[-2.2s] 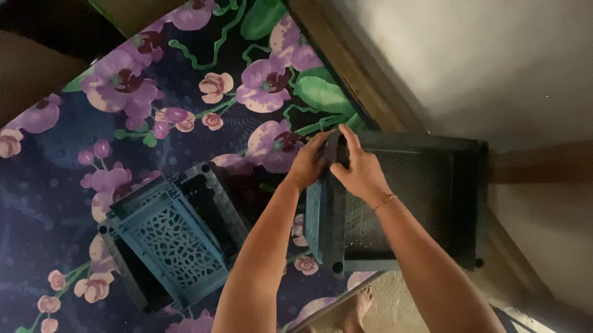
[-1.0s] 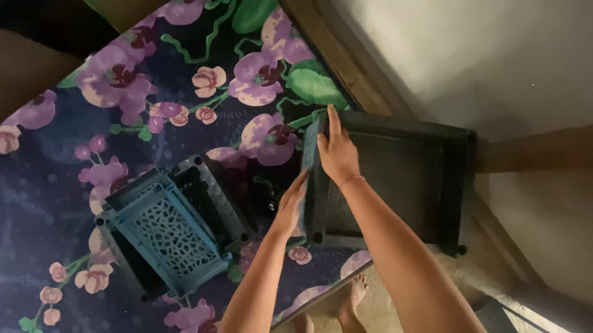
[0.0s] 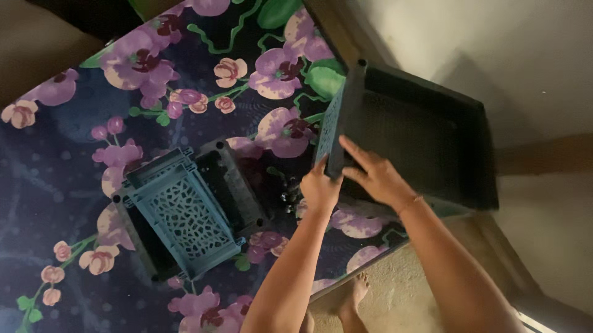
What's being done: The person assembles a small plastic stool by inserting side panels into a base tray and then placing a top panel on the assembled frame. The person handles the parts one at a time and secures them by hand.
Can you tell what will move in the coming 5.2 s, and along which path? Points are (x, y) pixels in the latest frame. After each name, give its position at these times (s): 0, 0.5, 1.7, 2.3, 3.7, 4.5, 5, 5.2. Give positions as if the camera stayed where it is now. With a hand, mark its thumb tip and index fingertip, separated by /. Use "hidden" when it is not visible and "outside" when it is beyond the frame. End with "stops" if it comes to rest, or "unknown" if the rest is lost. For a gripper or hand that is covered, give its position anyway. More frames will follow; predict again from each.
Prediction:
black tray with attached stool frame: (415, 141) (420, 133) (378, 174) (354, 179) (366, 183) (357, 161) (361, 164) (361, 164)
left hand: (339, 171)/(327, 153) (348, 159)/(335, 144) (301, 186)/(296, 187) (272, 191)/(267, 192) (292, 197)/(285, 200) (293, 188)/(277, 184) (306, 201)/(285, 175) (296, 205)/(274, 181)
right hand: (343, 172)/(341, 138) (344, 160)/(343, 131) (433, 208)/(440, 209) (435, 146)/(432, 149) (413, 210)/(433, 204) (412, 176)/(439, 165) (394, 193)/(433, 168) (390, 186)/(427, 158)

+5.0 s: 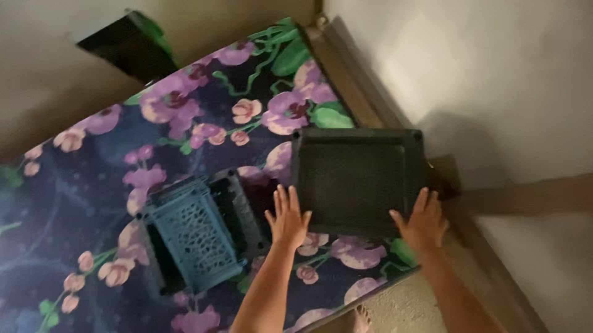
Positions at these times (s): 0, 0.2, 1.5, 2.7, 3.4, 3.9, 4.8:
blue lattice side panel: (196, 236) (196, 236) (186, 221) (285, 165) (290, 163) (291, 162) (285, 164)
left hand: (308, 213)/(290, 188) (298, 216)/(280, 194) (170, 269)/(156, 251) (277, 229)/(259, 187) (284, 221)/(267, 179) (289, 224)/(270, 181) (281, 227)/(265, 186)
right hand: (392, 212)/(429, 188) (387, 204)/(421, 178) (227, 223)/(229, 217) (300, 188)/(302, 180) (299, 223)/(302, 225) (296, 220)/(298, 224) (290, 205)/(301, 196)

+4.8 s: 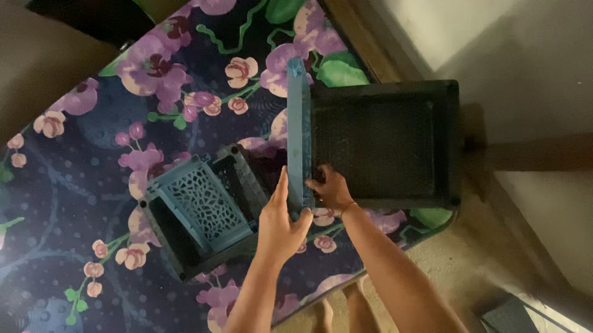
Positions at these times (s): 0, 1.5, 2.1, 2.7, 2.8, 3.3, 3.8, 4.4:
blue lattice side panel: (299, 137) (301, 153) (295, 153) (299, 154) (299, 151) (300, 152) (299, 149) (304, 144)
left hand: (305, 212)/(283, 167) (316, 203)/(314, 201) (314, 201)/(312, 200) (312, 201)/(302, 198) (310, 199)/(303, 194) (312, 197)/(305, 192) (314, 196)/(312, 201) (284, 235)/(256, 218)
right hand: (306, 181)/(317, 168) (309, 104)/(319, 84) (304, 111)/(315, 102) (306, 110)/(316, 97) (304, 116)/(314, 95) (307, 131)/(315, 93) (306, 135)/(317, 86) (316, 233)/(316, 229)

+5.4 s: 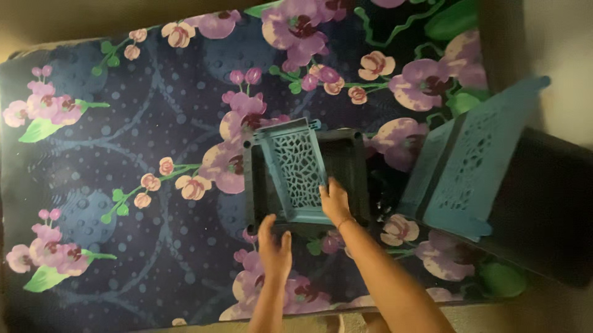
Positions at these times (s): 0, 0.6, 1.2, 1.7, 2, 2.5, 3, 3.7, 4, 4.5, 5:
blue lattice side panel: (296, 172) (364, 192) outside outside outside outside outside (581, 232) (569, 230) (552, 229) (550, 227)
left hand: (286, 234)/(272, 218) (322, 220)/(308, 194) (566, 325)/(566, 269) (525, 287)/(534, 250) (518, 284)/(533, 252) (539, 267)/(521, 231) (554, 265)/(544, 247) (566, 201)/(545, 196) (566, 200)/(547, 180) (571, 204)/(575, 178) (564, 199)/(569, 157)
right hand: (321, 185)/(329, 177) (392, 270)/(399, 232) outside outside outside outside outside outside outside outside outside

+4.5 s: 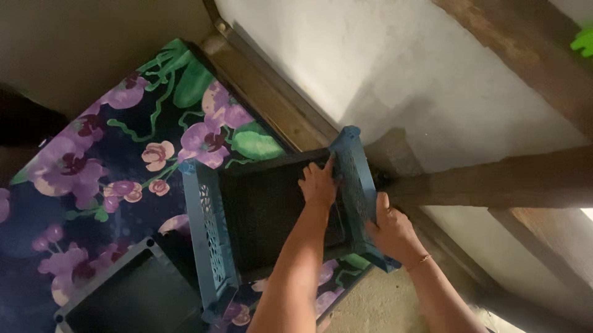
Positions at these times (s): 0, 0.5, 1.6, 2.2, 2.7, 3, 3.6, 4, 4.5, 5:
blue lattice side panel: (358, 194) (355, 192) (366, 188) (383, 174) (383, 174) (383, 174) (383, 174) (383, 174) hidden hidden
black plastic tray: (134, 296) (134, 296) (134, 296) (134, 296) (165, 285) (167, 284) (81, 316) (184, 253) (293, 215) (289, 210)
left hand: (339, 177)/(331, 155) (287, 207)/(262, 177) (228, 240)/(187, 214) outside outside outside outside outside (220, 308)/(191, 290) (223, 298)/(194, 283)
right hand: (370, 222)/(381, 202) (367, 223)/(379, 200) (348, 223)/(361, 173) outside (207, 287)/(220, 264) (215, 281)/(226, 260) (156, 327)/(166, 295) (289, 306)/(313, 271) (379, 250)/(398, 226) (370, 240)/(386, 221)

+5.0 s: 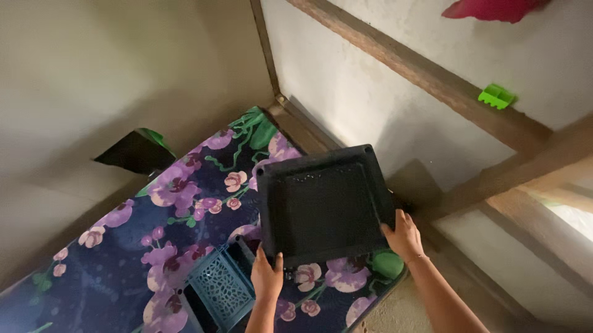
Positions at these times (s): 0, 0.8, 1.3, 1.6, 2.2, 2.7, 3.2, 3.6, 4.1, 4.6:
black plastic tray: (324, 207) (324, 207) (328, 211) (328, 211) (332, 213) (343, 215) (345, 226) (345, 227) (343, 224) (343, 210)
left hand: (279, 252)/(261, 242) (281, 252)/(264, 249) (283, 256)/(268, 255) (286, 257)/(271, 257) (274, 189)/(261, 169) (290, 217)/(279, 209) (286, 223)/(276, 213) (283, 224)/(269, 213) (285, 223)/(270, 215) (300, 258)/(284, 261)
right hand: (383, 225)/(396, 213) (380, 228)/(397, 211) (363, 183)/(372, 154) (371, 187)/(375, 155) (375, 192)/(379, 160) (374, 184)/(385, 156) (263, 193)/(290, 189) (268, 195)/(283, 188) (263, 189)/(275, 186) (258, 235)/(269, 223)

